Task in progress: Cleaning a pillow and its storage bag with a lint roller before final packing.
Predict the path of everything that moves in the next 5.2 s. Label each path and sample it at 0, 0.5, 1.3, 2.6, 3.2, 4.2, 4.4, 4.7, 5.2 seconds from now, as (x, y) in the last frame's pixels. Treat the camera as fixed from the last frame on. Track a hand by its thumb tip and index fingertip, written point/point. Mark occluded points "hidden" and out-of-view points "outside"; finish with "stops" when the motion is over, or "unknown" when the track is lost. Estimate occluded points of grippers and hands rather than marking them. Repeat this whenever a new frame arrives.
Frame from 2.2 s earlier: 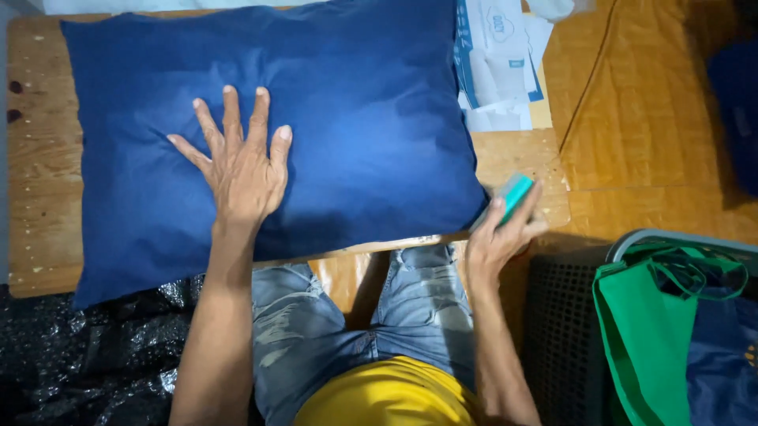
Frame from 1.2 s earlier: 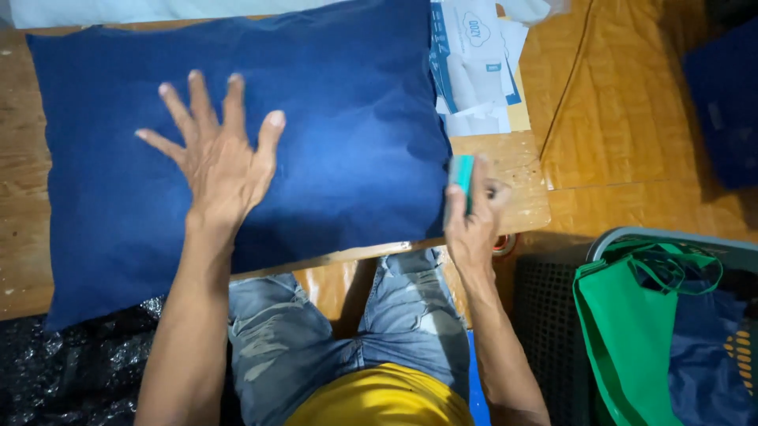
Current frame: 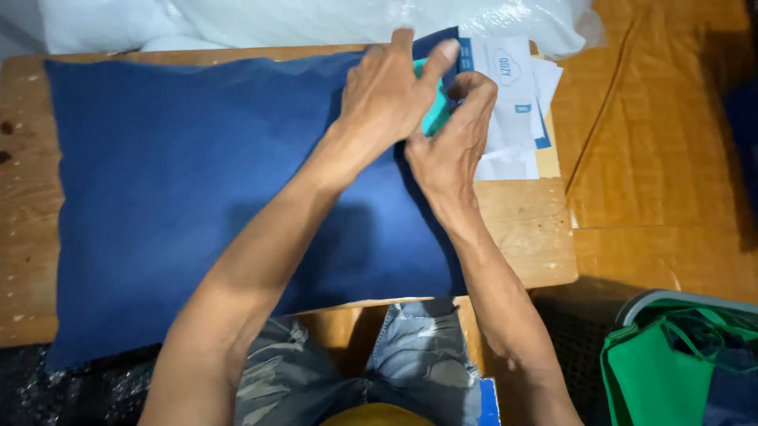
navy blue pillow: (249, 189) (249, 189) (288, 194) (273, 195) (256, 198) stops
teal lint brush: (434, 101) (386, 85) (104, 64) (61, 92) (325, 148) (238, 149) (57, 172) (7, 209) (243, 192)
left hand: (443, 47)/(409, 31) (404, 103)/(387, 79) (121, 59)/(95, 73) (57, 93)/(51, 85) (324, 170)/(306, 138) (259, 170)/(213, 145) (76, 176)/(35, 169) (38, 200)/outside (264, 207)/(223, 189)
right hand: (422, 105)/(455, 87) (407, 142)/(409, 116) (407, 167)/(396, 155) (399, 170)/(386, 142) (400, 173)/(381, 146) (396, 175)/(380, 150) (398, 179)/(379, 150) stops

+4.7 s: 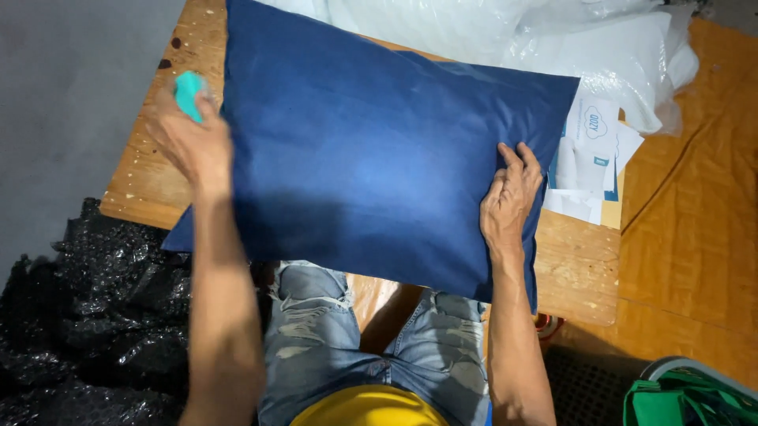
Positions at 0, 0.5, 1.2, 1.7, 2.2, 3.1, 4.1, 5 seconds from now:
teal lint brush: (191, 96) (391, 140) (325, 142) (254, 147) (260, 165) (160, 174) (159, 187) (138, 210)
left hand: (214, 97)/(185, 89) (400, 158)/(380, 131) (340, 147)/(307, 123) (278, 151)/(246, 134) (285, 173)/(246, 153) (178, 168)/(147, 157) (177, 184)/(145, 174) (152, 204)/(116, 202)

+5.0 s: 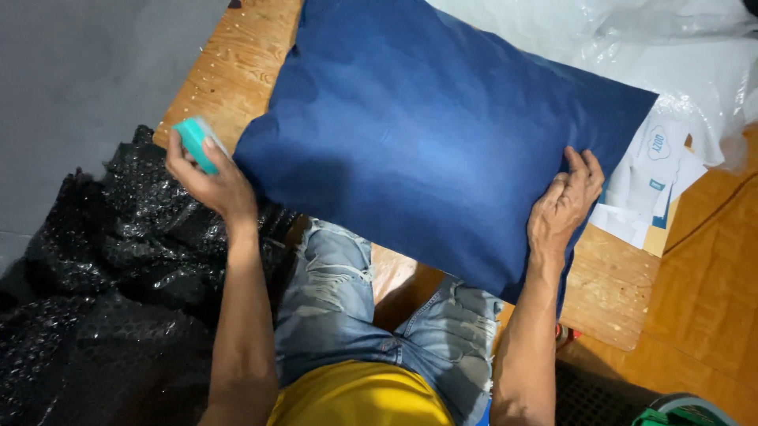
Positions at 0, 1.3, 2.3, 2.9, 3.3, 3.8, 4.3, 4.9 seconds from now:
navy blue pillow: (432, 140) (426, 124) (421, 123) (426, 127) (430, 122) (403, 129) (442, 122) (437, 118)
teal lint brush: (199, 144) (243, 149) (193, 167) hidden hidden hidden (559, 180) (492, 296)
left hand: (212, 141)/(180, 132) (243, 153)/(250, 130) (219, 160)/(175, 145) (464, 9)/outside unknown
right hand: (571, 173)/(571, 146) (550, 123)/(550, 103) (537, 126)/(544, 112) (524, 171)/(542, 150) (521, 176)/(541, 151) (520, 202)/(536, 194) (591, 214)/(583, 170) (515, 256)/(542, 247)

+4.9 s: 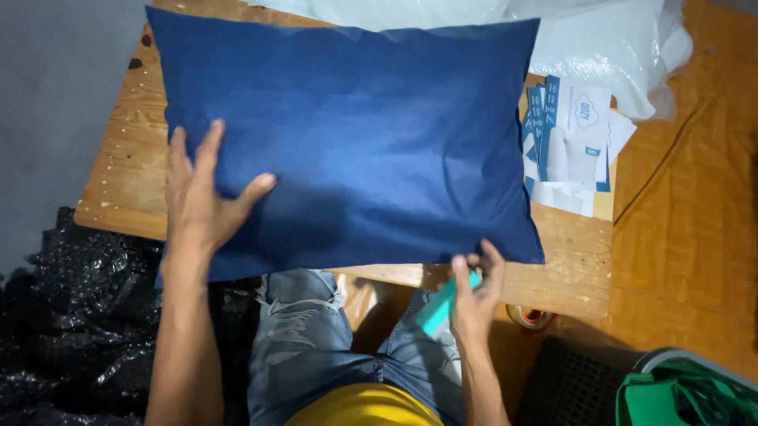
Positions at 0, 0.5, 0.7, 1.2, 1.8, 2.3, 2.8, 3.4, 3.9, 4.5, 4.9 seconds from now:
navy blue pillow: (346, 144) (359, 116) (347, 123) (351, 127) (345, 130) (347, 135) (344, 130) (340, 128) (342, 126) stops
teal lint brush: (448, 303) (465, 151) (437, 184) (438, 214) (489, 225) (168, 239) (193, 245) (225, 270) (194, 244) (325, 246) (231, 255)
left hand: (277, 183)/(226, 126) (342, 244)/(306, 208) (347, 240)/(308, 207) (292, 229)/(265, 224) (236, 233)/(226, 235) (216, 239)/(213, 237) (218, 238)/(211, 232) (172, 223)/(192, 222) (218, 228)/(195, 228) (219, 235)/(205, 234) (245, 236)/(231, 231)
right hand: (460, 259)/(486, 243) (452, 116)/(510, 96) (431, 149)/(450, 134) (433, 202)/(457, 179) (474, 232)/(499, 204) (192, 257)/(165, 238) (212, 260)/(182, 244) (232, 272)/(225, 268) (213, 249)/(194, 238) (298, 282)/(300, 279) (240, 265)/(234, 251)

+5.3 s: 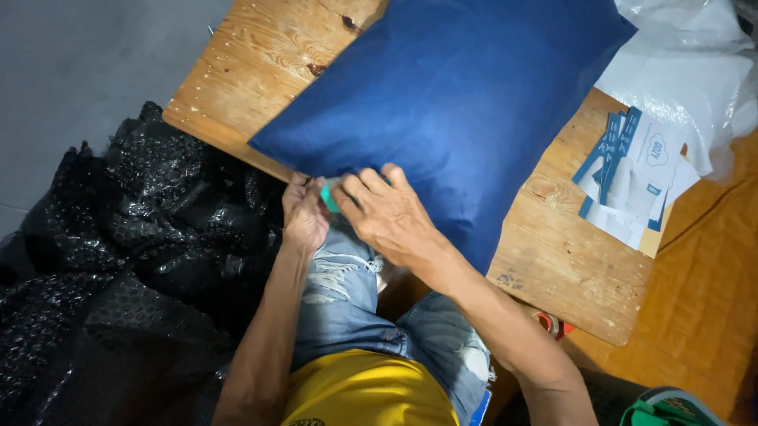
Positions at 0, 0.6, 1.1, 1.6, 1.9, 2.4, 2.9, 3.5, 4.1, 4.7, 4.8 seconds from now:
navy blue pillow: (452, 97) (452, 103) (447, 107) (446, 117) (440, 116) (431, 119) (432, 124) (418, 107) (466, 113) (449, 110) (451, 110)
teal lint brush: (330, 196) (371, 261) (388, 278) (416, 284) (405, 255) (433, 261) (442, 305) (565, 291) (412, 252) (487, 212) (518, 208)
left hand: (323, 176)/(315, 166) (333, 178)/(325, 172) (356, 195)/(353, 184) (373, 212)/(372, 203) (405, 241)/(402, 238) (412, 241)/(411, 227) (433, 268)/(435, 268) (242, 169)/(240, 171) (381, 62)/(371, 32) (314, 191)/(311, 194) (322, 187)/(317, 187)
right hand: (345, 206)/(342, 198) (379, 254)/(375, 252) (403, 273)/(397, 274) (425, 286)/(421, 279) (424, 268)/(412, 251) (449, 276)/(436, 260) (460, 321)/(444, 291) (548, 301)/(566, 281) (412, 274)/(417, 239) (480, 225)/(502, 193) (503, 220)/(526, 193)

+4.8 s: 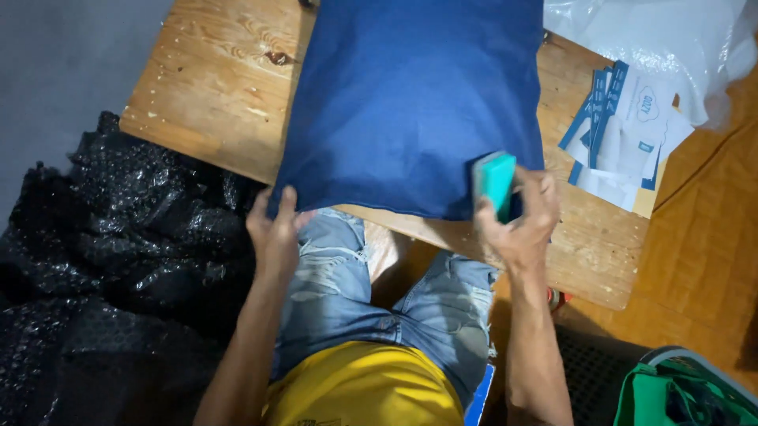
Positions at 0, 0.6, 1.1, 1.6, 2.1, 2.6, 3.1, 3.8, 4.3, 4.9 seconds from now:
navy blue pillow: (417, 89) (407, 76) (411, 89) (412, 85) (405, 82) (405, 86) (402, 89) (392, 92) (386, 87) (388, 98)
teal lint brush: (494, 187) (442, 212) (234, 182) (226, 180) (291, 209) (300, 218) (299, 209) (360, 232) (364, 233) (404, 268)
left hand: (290, 187)/(286, 186) (246, 149)/(242, 159) (255, 184)/(252, 187) (244, 188)/(249, 183) (235, 173)/(251, 176) (265, 185)/(273, 193) (283, 191)/(290, 198) (309, 192)/(313, 199) (332, 202)/(333, 201) (334, 198)/(338, 199)
right hand: (480, 201)/(500, 171) (432, 219)/(453, 197) (255, 192)/(237, 167) (225, 200)/(215, 175) (301, 216)/(283, 202) (305, 220)/(295, 214) (305, 218)/(302, 205) (367, 235)/(357, 231) (374, 233)/(364, 224) (416, 264)/(408, 264)

